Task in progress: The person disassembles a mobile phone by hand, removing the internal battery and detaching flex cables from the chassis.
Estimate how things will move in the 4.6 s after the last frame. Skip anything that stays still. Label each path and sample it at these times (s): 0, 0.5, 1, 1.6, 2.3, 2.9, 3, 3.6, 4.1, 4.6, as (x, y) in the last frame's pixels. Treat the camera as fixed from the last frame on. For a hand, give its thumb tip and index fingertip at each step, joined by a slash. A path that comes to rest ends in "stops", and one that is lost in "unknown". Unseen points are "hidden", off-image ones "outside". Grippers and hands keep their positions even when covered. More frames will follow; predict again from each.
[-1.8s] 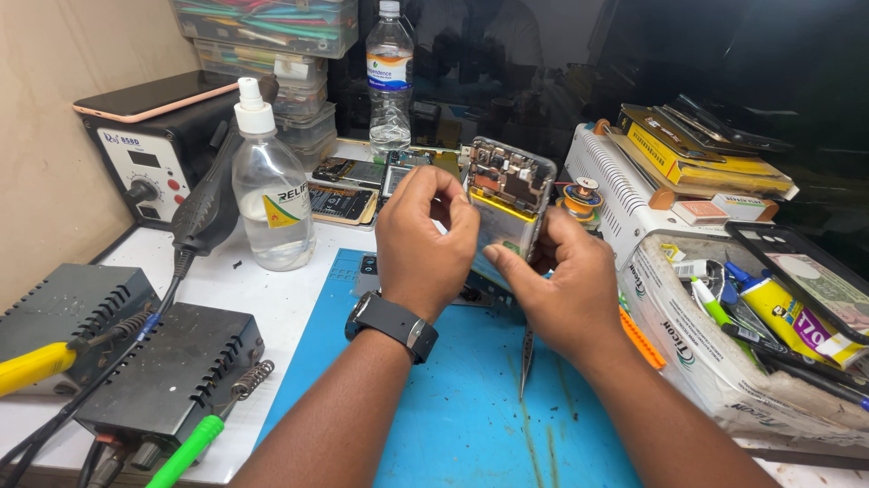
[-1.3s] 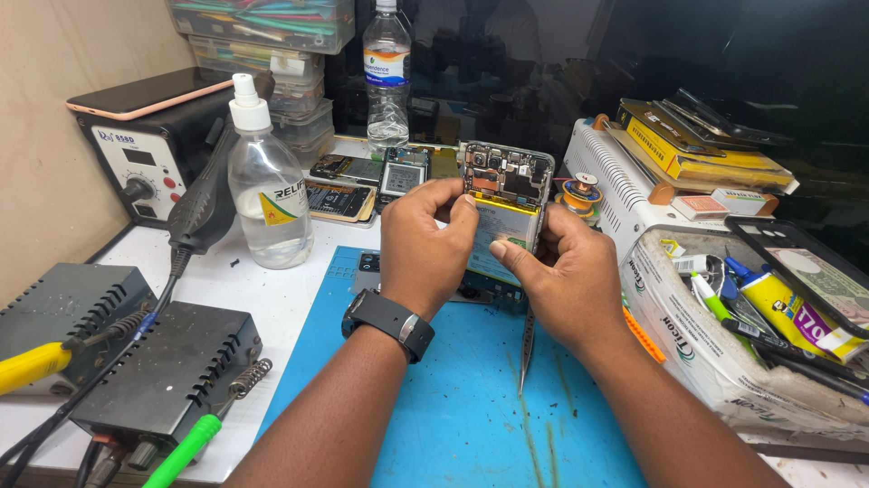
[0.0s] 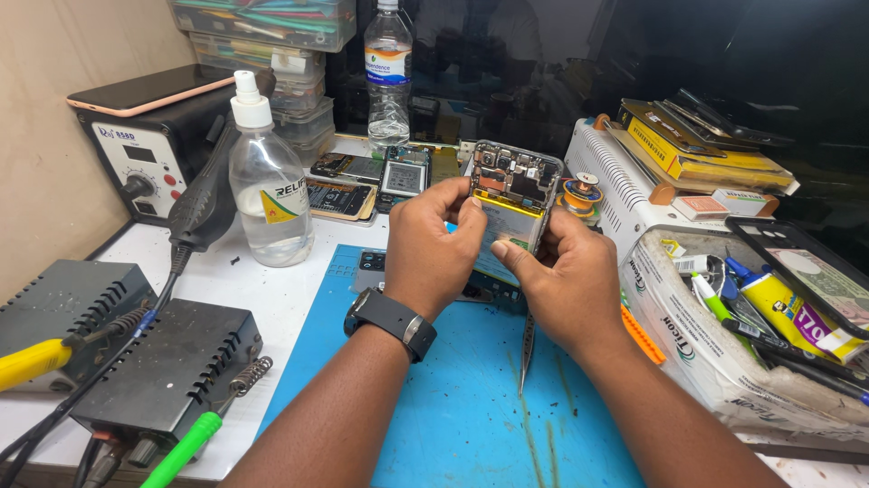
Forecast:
left hand: (474, 204)/(488, 188) (467, 203)/(484, 196) (474, 201)/(482, 181) (476, 200)/(485, 177) (468, 199)/(475, 176) (469, 198)/(481, 176) (468, 196)/(479, 172) (467, 198)/(480, 178) (469, 194)/(470, 193) (461, 196)/(459, 202)

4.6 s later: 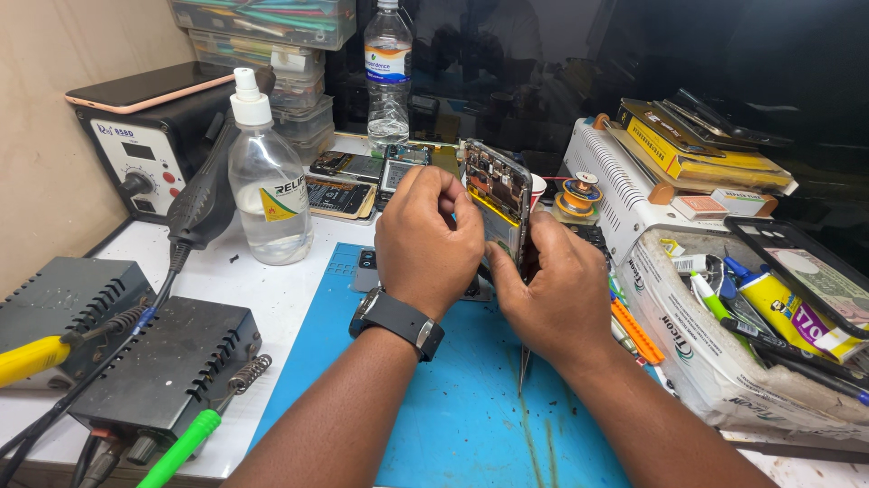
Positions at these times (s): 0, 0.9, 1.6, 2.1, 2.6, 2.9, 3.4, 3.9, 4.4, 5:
opened smartphone with exposed battery: (497, 218) (499, 220) (502, 219) (504, 220) (517, 216) (524, 206) (506, 211) stops
left hand: (461, 194)/(460, 200) (466, 197)/(451, 212) (471, 190)/(466, 196) (466, 201)/(462, 213) (483, 203)/(474, 214) (485, 204)/(478, 223) (481, 204)/(473, 218) (482, 210)/(474, 224) (483, 199)/(474, 210) (475, 206)/(470, 216)
right hand: (489, 249)/(523, 232) (502, 237)/(505, 217) (503, 235)/(519, 223) (508, 234)/(521, 218) (537, 215)/(538, 197) (539, 209)/(544, 195) (514, 224)/(532, 202) (523, 220)/(537, 202) (516, 222)/(535, 205) (515, 224)/(536, 210)

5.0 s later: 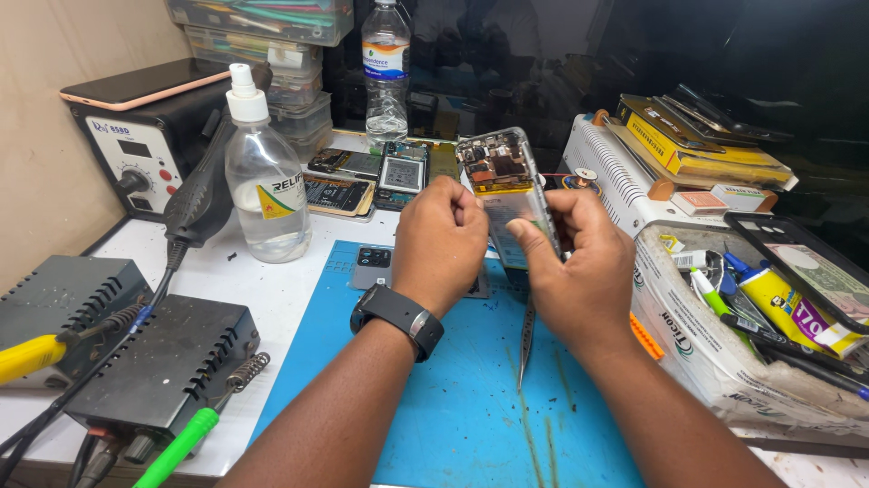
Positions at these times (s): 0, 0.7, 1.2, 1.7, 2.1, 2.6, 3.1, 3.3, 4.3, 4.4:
opened smartphone with exposed battery: (506, 207) (523, 205) (516, 203) (515, 203) (524, 205) (532, 203) (518, 208) (516, 210) (528, 213) (523, 216)
left hand: (474, 204)/(470, 213) (488, 210)/(483, 222) (492, 206)/(482, 221) (488, 212)/(480, 225) (494, 219)/(478, 235) (496, 208)/(486, 230) (490, 214)/(479, 224) (487, 216)/(477, 226) (509, 232)/(473, 249) (507, 229)/(477, 245)
right hand: (515, 221)/(536, 207) (540, 207)/(548, 190) (523, 216)/(544, 201) (525, 215)/(544, 197) (542, 210)/(546, 190) (545, 205)/(558, 188) (522, 219)/(545, 203) (519, 221)/(542, 203) (536, 216)/(548, 199) (531, 220)/(546, 201)

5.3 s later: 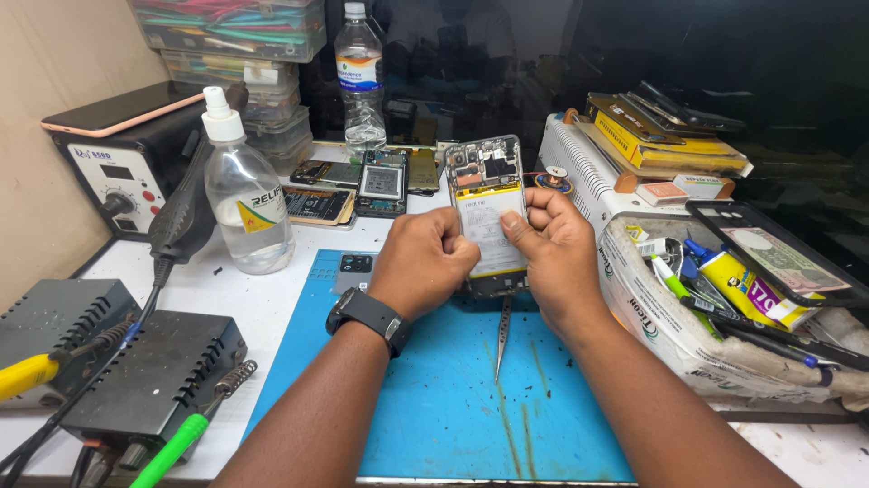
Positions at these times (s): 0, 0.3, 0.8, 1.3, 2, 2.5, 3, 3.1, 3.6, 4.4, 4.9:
opened smartphone with exposed battery: (490, 217) (516, 210) (504, 202) (498, 203) (507, 210) (504, 201) (499, 203) (501, 202) (503, 200) (512, 209) (497, 208)
left hand: (465, 245)/(452, 258) (474, 241)/(465, 257) (477, 220)/(456, 220) (464, 216)/(452, 226) (481, 234)/(469, 240) (484, 231)/(456, 244) (471, 231)/(460, 240) (470, 230)/(461, 237) (463, 228)/(460, 237) (482, 248)/(473, 258) (485, 226)/(453, 243)
right hand: (506, 212)/(507, 196) (536, 197)/(529, 186) (514, 205)/(529, 188) (506, 208)/(524, 189) (526, 198)/(528, 184) (516, 203)/(533, 186) (508, 207)/(529, 186) (509, 206)/(530, 185) (511, 204)/(532, 184) (533, 194)/(531, 180) (515, 202)/(524, 185)

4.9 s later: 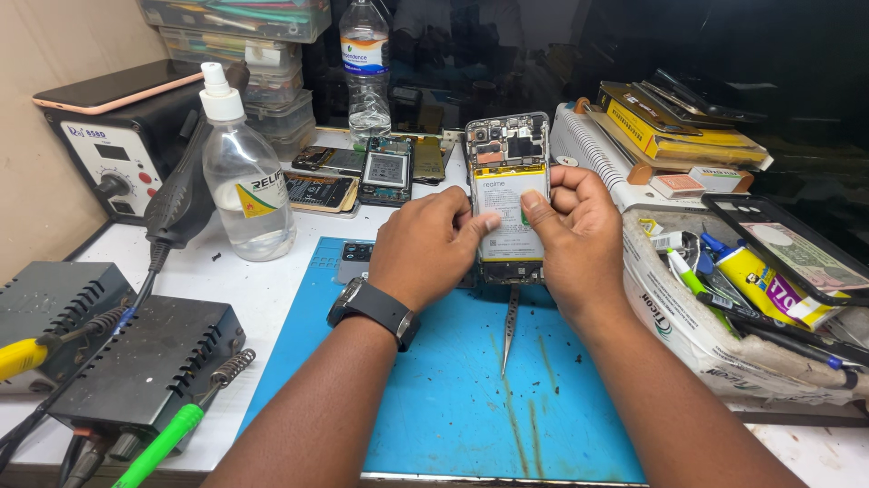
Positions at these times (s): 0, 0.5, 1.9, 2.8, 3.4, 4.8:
opened smartphone with exposed battery: (509, 199) (519, 201) (499, 202) (486, 217) (472, 206) (476, 209)
left hand: (495, 218)/(462, 235) (493, 211)/(482, 236) (474, 185)/(483, 188) (468, 212)/(504, 164) (472, 197)/(471, 167) (467, 189)/(473, 165)
right hand: (528, 193)/(538, 175) (546, 188)/(543, 174) (541, 183)/(514, 189) (527, 194)/(496, 202) (493, 220)/(501, 184) (501, 226)/(509, 187)

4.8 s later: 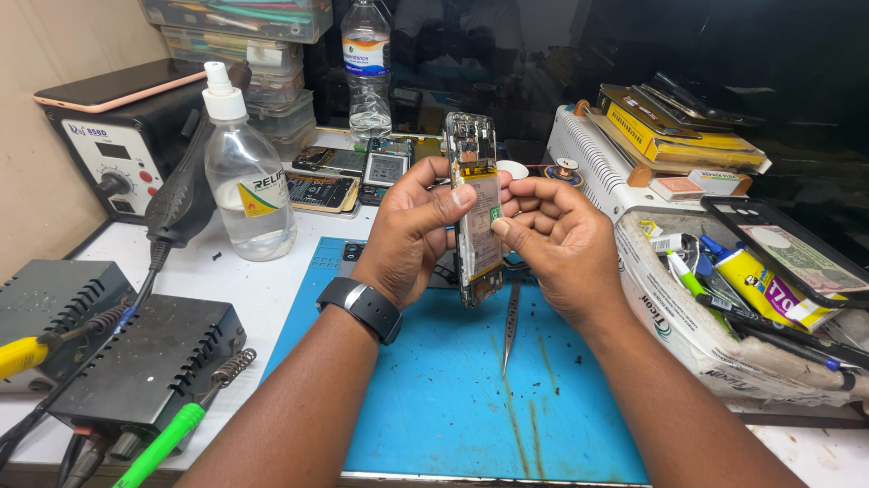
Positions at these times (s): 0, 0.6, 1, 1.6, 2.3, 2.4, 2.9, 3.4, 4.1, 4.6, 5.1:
left hand: (468, 189)/(474, 166) (474, 194)/(480, 175) (467, 187)/(471, 174) (472, 192)/(477, 174) (464, 185)/(469, 172) (464, 183)/(471, 173) (463, 181)/(460, 179) (469, 187)/(463, 183) (475, 191)/(472, 180) (452, 173)/(469, 166) (475, 194)/(479, 184)
right hand: (501, 227)/(510, 188) (512, 216)/(513, 190) (496, 227)/(503, 189) (507, 217)/(508, 189) (497, 225)/(501, 190) (498, 227)/(499, 193) (505, 225)/(499, 212) (493, 230)/(497, 222) (510, 224)/(511, 229) (530, 211)/(524, 204) (496, 230)/(500, 230)

